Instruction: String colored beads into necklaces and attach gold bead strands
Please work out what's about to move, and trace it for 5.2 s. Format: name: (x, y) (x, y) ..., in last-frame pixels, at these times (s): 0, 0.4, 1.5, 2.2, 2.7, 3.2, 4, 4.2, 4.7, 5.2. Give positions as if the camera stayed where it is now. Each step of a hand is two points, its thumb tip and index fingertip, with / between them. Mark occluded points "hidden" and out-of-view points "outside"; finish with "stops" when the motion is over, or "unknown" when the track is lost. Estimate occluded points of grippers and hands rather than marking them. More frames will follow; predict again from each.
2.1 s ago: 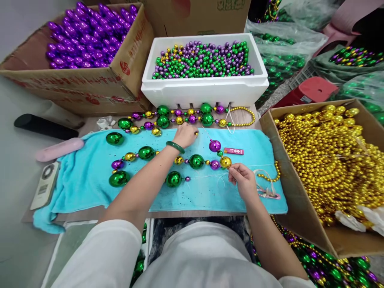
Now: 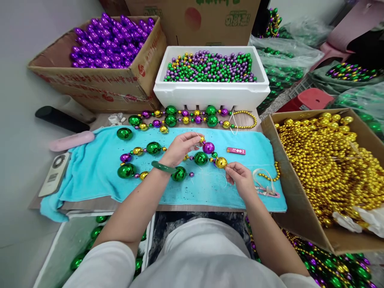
multicolored bead necklace on thread: (154, 150) (154, 150) (161, 164) (155, 164) (150, 152) stops
long beading needle: (212, 152) (204, 149) (237, 147) (296, 139) (261, 126) (231, 141) (192, 159) (192, 158) (202, 162) (219, 146)
small gold bead: (202, 139) (205, 153) (217, 180) (216, 170) stops
large green bead: (124, 134) (124, 134) (124, 134) (124, 134) (127, 131) (130, 131) (175, 138) (175, 138) (191, 149) (223, 153)
left hand: (202, 136)/(203, 135) (210, 141)/(211, 144) (221, 186)/(223, 171) (180, 175)/(180, 176) (133, 133)/(128, 129) (135, 129)/(130, 123) (168, 129)/(169, 132) (170, 130)/(169, 132) (192, 144)/(180, 132) (194, 133)/(197, 132)
right hand: (225, 167)/(227, 170) (217, 180)/(219, 177) (234, 171)/(235, 170) (283, 158)/(285, 162) (256, 160)/(260, 158) (233, 158)/(235, 160) (206, 172)/(208, 176) (206, 172)/(209, 176) (206, 170)/(208, 174) (227, 161)/(228, 165)

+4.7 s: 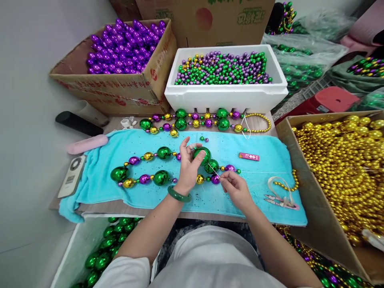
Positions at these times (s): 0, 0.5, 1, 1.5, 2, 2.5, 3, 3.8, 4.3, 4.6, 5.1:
long beading needle: (214, 170) (231, 153) (225, 150) (221, 150) (220, 153) (221, 149) (217, 157) (220, 158) (230, 149) (245, 157) (259, 145)
large green bead: (202, 156) (237, 160) (235, 164) (232, 164) (229, 165) (231, 163) (224, 167) (228, 168) (234, 174) (230, 192) (230, 192)
small purple bead: (206, 140) (206, 140) (211, 132) (210, 135) (212, 140) (223, 153) (214, 156) (217, 158) (232, 168) (231, 172) (228, 180)
medium gold bead: (174, 134) (174, 134) (174, 134) (174, 134) (174, 134) (174, 133) (196, 137) (215, 149) (234, 157) (246, 178) (248, 177)
left hand: (205, 152)/(191, 139) (203, 138)/(207, 137) (211, 130)/(214, 127) (212, 134)/(214, 131) (215, 142)/(215, 133) (175, 136)/(177, 132) (194, 130)/(198, 135) (213, 144)/(216, 143) (234, 147)/(237, 149) (257, 151)/(259, 155) (214, 133)/(214, 132)
right hand: (219, 179)/(220, 182) (241, 170)/(241, 173) (241, 172)/(240, 176) (238, 172)/(239, 176) (235, 173)/(236, 177) (238, 171)/(238, 175) (233, 174)/(234, 179) (236, 174)/(236, 170) (241, 180)/(240, 176) (243, 171)/(240, 165) (253, 166)/(253, 170)

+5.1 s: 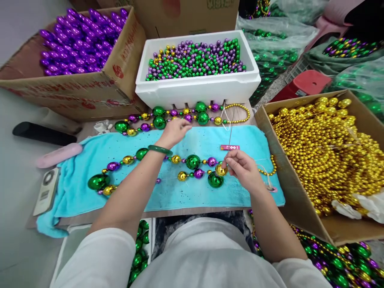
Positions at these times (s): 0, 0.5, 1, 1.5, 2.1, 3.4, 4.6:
multicolored bead necklace on thread: (132, 162) (132, 162) (132, 162) (132, 162) (132, 162) (113, 205) (109, 172)
long beading needle: (230, 136) (213, 148) (202, 146) (202, 145) (202, 143) hidden (309, 149)
large green bead: (215, 180) (215, 180) (215, 180) (215, 180) (215, 180) (195, 179) (187, 175)
small purple bead: (207, 174) (206, 182) (206, 182) (206, 182) (206, 182) (204, 172) (198, 175)
medium gold bead: (221, 170) (210, 178) stops
small green bead: hidden (192, 128) (190, 126) (188, 126) (213, 159) (197, 192) (197, 192)
left hand: (191, 128)/(192, 127) (190, 126)/(194, 123) (189, 127)/(191, 121) (188, 128)/(188, 113) (208, 142)/(205, 144) (197, 191)/(199, 172) (83, 177)/(88, 170)
right hand: (225, 158)/(227, 162) (218, 164)/(218, 167) (215, 166)/(216, 169) (214, 167)/(216, 170) (215, 167)/(217, 167) (304, 150)/(308, 155) (321, 160)/(323, 157)

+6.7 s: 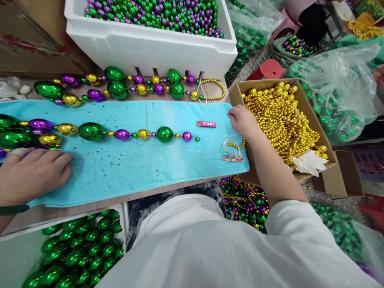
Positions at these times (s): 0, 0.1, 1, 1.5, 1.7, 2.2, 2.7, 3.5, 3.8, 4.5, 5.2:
long beading needle: (210, 114) (196, 120) (188, 118) stops
thread snips with loop: (232, 158) (232, 158) (238, 158) (293, 167) (262, 152) (228, 193) (235, 163) (249, 106) (257, 111) hidden hidden
gold bead strand: (239, 146) (239, 146) (239, 146) (239, 146) (239, 146) (261, 133) (234, 154) (222, 142) (226, 137) (237, 130) (238, 127)
left hand: (77, 166)/(75, 168) (87, 165)/(88, 164) (201, 162)/(201, 164) (207, 161)/(201, 165) (213, 167)/(210, 170) (205, 171)/(209, 176) (192, 168)/(194, 168) (223, 133)/(221, 128) (223, 130)/(220, 131) (227, 141)/(224, 144) (206, 138)/(204, 140)
right hand: (232, 115)/(228, 117) (217, 119)/(214, 121) (243, 162)/(240, 163) (280, 155)/(270, 157) (254, 159)/(250, 146) (230, 194)/(221, 196) (180, 237)/(177, 234) (227, 114)/(229, 120) (242, 111)/(242, 115) (232, 142)/(227, 149) (213, 134)/(212, 132)

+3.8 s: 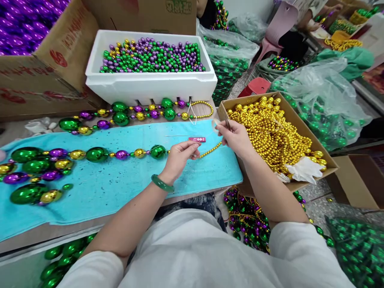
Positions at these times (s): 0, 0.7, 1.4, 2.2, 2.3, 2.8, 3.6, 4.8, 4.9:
thread snips with loop: (228, 126) hidden hidden (210, 152) stops
gold bead strand: (211, 150) (220, 143) (223, 140) (211, 150) (211, 150) (221, 143) (216, 146) (218, 143) (218, 142)
left hand: (200, 144)/(200, 145) (206, 154)/(205, 156) (189, 152)/(190, 154) (185, 154)/(186, 155) (185, 154)/(186, 155) (196, 161)/(197, 161) (189, 172)/(190, 175) (189, 154)/(188, 155) (189, 155)/(188, 155)
right hand: (215, 127)/(218, 130) (210, 154)/(209, 161) (201, 148)/(201, 146) (230, 159)/(231, 161) (238, 181)/(239, 184) (203, 164)/(202, 160) (211, 155)/(212, 156) (187, 162)/(190, 164) (188, 161)/(190, 163)

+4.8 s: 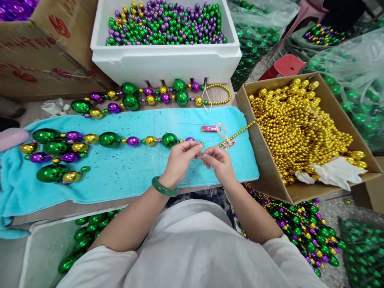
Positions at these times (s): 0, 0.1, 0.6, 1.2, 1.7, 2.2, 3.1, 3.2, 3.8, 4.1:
thread snips with loop: (228, 144) (228, 144) (228, 144) (228, 144) (225, 150) (227, 159) (225, 165) stops
gold bead strand: (237, 134) (237, 134) (238, 134) (238, 133) (229, 141) (229, 140) (248, 128) (248, 126) (243, 129) (243, 129)
left hand: (205, 147)/(203, 147) (205, 147)/(203, 147) (207, 150)/(205, 150) (204, 149)/(204, 151) (198, 142)/(198, 144) (196, 140)/(196, 141) (221, 146)/(220, 147) (222, 146)/(220, 147) (219, 136)/(217, 137) (221, 146)/(218, 149)
right hand: (202, 155)/(204, 157) (203, 154)/(205, 156) (203, 155)/(205, 157) (205, 154)/(203, 156) (229, 153)/(225, 150) (230, 164)/(227, 164) (223, 139)/(224, 142) (226, 136)/(227, 139) (220, 144)/(217, 146) (220, 145)/(218, 149)

